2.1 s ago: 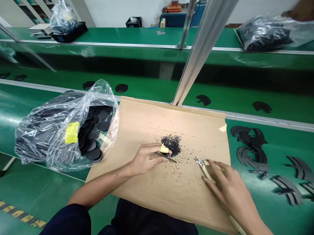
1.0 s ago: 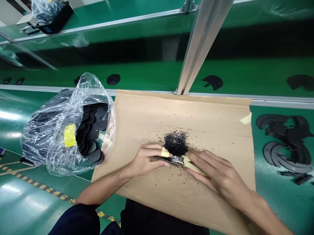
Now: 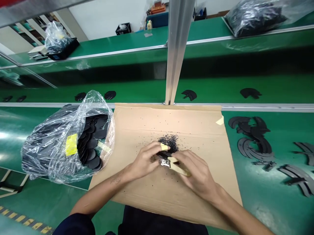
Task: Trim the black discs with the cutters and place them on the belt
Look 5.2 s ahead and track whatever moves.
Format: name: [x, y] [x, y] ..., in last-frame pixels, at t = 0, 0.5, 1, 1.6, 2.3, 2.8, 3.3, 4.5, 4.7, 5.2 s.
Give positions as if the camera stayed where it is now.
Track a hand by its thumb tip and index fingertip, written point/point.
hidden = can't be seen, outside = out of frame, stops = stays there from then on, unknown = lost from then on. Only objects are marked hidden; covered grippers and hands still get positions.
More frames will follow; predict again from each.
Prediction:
yellow-handled cutters: [173, 165] [182, 159] [179, 158] [197, 163] [200, 164] stops
black disc assembly: [164, 155] [165, 155] [164, 154] [152, 140] [126, 96] stops
black notched disc: [189, 95] [189, 95] [189, 95] [189, 95] [189, 95] [184, 115] [177, 143] [172, 157] [164, 155] [159, 158]
small black disc: hidden hidden hidden hidden hidden hidden [108, 126] [165, 158] [163, 158] [163, 165]
left hand: [165, 156]/[170, 149] [163, 155]/[168, 150] [162, 156]/[167, 150] [152, 136]/[154, 139] [138, 108]/[141, 106] [102, 139]/[104, 142] [105, 127]/[112, 125] [167, 161]/[168, 150] [166, 162]/[168, 154] [168, 170]/[172, 156]
right hand: [175, 162]/[171, 157] [184, 157]/[176, 147] [185, 156]/[175, 149] [195, 166]/[193, 152] [197, 107]/[189, 106] unknown

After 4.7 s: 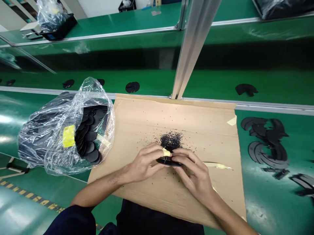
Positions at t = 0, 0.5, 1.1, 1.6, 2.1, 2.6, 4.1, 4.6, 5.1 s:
yellow-handled cutters: [210, 169] [210, 169] [210, 169] [210, 169] [190, 165] [178, 160] [187, 172] [189, 164] [184, 164]
black notched disc: [170, 162] [168, 169] [167, 171] [158, 157] [160, 161] [159, 158] [168, 161] stops
small black disc: [166, 159] [166, 167] [165, 170] hidden hidden hidden hidden hidden hidden
left hand: [169, 163]/[173, 155] [171, 174]/[177, 159] [171, 175]/[175, 165] [161, 152]/[164, 149] [167, 162]/[169, 155] [165, 164]/[168, 154] [169, 162]/[169, 152] [164, 159]/[173, 154] [164, 161]/[173, 157]
right hand: [175, 165]/[171, 160] [174, 170]/[166, 165] [172, 171]/[165, 165] [188, 174]/[190, 152] [190, 169]/[186, 153] [178, 163]/[176, 151] [180, 166]/[177, 161] [191, 165]/[184, 153] [187, 161]/[182, 154]

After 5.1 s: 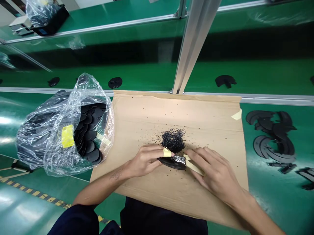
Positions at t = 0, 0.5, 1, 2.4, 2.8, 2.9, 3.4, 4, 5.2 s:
yellow-handled cutters: [188, 163] [189, 168] [215, 168] hidden [221, 175] stops
black notched disc: [172, 163] [173, 169] [156, 92] [123, 81] stops
black notched disc: [226, 81] [226, 81] [226, 81] hidden [206, 149] [184, 156] [175, 159] [175, 157] [169, 172]
small black disc: hidden hidden hidden hidden [107, 120] [119, 127] [165, 151] [168, 154] [166, 169]
left hand: [167, 160]/[176, 155] [169, 162]/[176, 157] [148, 96]/[154, 92] [108, 104]/[108, 102] [102, 115]/[106, 111] [116, 123]/[117, 114] [171, 151]/[169, 143] [174, 152]/[174, 142] [177, 176]/[179, 164]
right hand: [191, 159]/[185, 151] [193, 161]/[185, 159] [202, 168]/[208, 152] unknown

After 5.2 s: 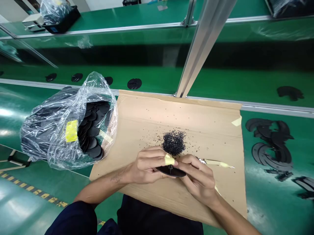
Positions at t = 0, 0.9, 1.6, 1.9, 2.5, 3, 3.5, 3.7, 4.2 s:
yellow-handled cutters: [210, 164] [210, 164] [210, 164] [210, 164] [192, 163] [189, 157] [191, 155] [190, 157] [184, 176]
black notched disc: [171, 171] [170, 178] [170, 168] [165, 152] [162, 154] [164, 155] [162, 154] [167, 151] [172, 154]
small black disc: [168, 168] [162, 181] hidden hidden hidden hidden hidden hidden hidden
left hand: [178, 175]/[181, 164] [175, 174]/[175, 169] [174, 171]/[180, 166] [172, 154]/[173, 147] [173, 160]/[173, 152] [172, 160]/[173, 151] [173, 160]/[175, 152] [173, 155]/[176, 147] [172, 155]/[176, 147]
right hand: [178, 168]/[172, 161] [178, 173]/[175, 166] [177, 170]/[175, 169] [194, 174]/[197, 154] [188, 165]/[184, 152] [185, 162]/[181, 152] [186, 157]/[185, 148] [188, 156]/[188, 146] [181, 174]/[177, 164]

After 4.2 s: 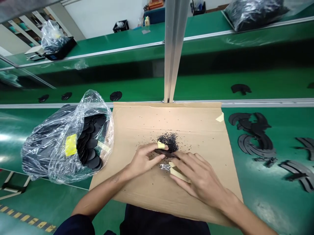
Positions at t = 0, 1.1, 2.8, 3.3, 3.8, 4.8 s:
yellow-handled cutters: [173, 169] [180, 160] [203, 162] stops
black notched disc: [165, 153] [164, 157] [129, 92] stops
black notched disc: [241, 89] [241, 89] [251, 79] hidden hidden [170, 158]
small black disc: hidden hidden hidden hidden [108, 117] [163, 154]
left hand: [164, 154]/[167, 146] [163, 159]/[169, 155] [134, 142]/[139, 139] [105, 124]/[106, 127] [106, 113]/[112, 111] [166, 157]/[169, 143]
right hand: [173, 170]/[169, 161] [182, 161]/[177, 151] [251, 84]/[238, 92] unknown

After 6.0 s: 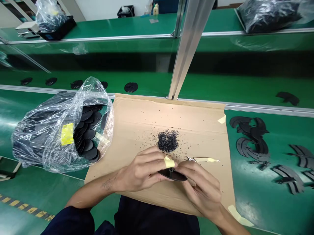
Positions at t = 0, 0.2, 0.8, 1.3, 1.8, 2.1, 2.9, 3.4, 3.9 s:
yellow-handled cutters: [199, 161] [199, 161] [199, 161] [199, 161] [199, 161] [199, 161] [197, 164] [179, 159] [179, 160]
black notched disc: [173, 175] [173, 175] [172, 170] [172, 171] [169, 176] [167, 187] [163, 155] [161, 156] [158, 147]
small black disc: [168, 172] [169, 172] [168, 166] [169, 168] [169, 173] [157, 187] hidden hidden hidden
left hand: [173, 175]/[182, 163] [173, 176]/[182, 167] [172, 169]/[178, 163] [173, 172]/[179, 166] [167, 173]/[180, 172] [175, 185]/[175, 179] [168, 160]/[166, 152] [167, 162]/[166, 153] [163, 153]/[163, 142]
right hand: [181, 173]/[173, 167] [179, 173]/[173, 170] [175, 172]/[174, 172] [176, 170]/[175, 174] [174, 173]/[173, 174] [175, 180]/[174, 175] [198, 168]/[199, 152] [180, 164]/[175, 149] [174, 161]/[172, 152]

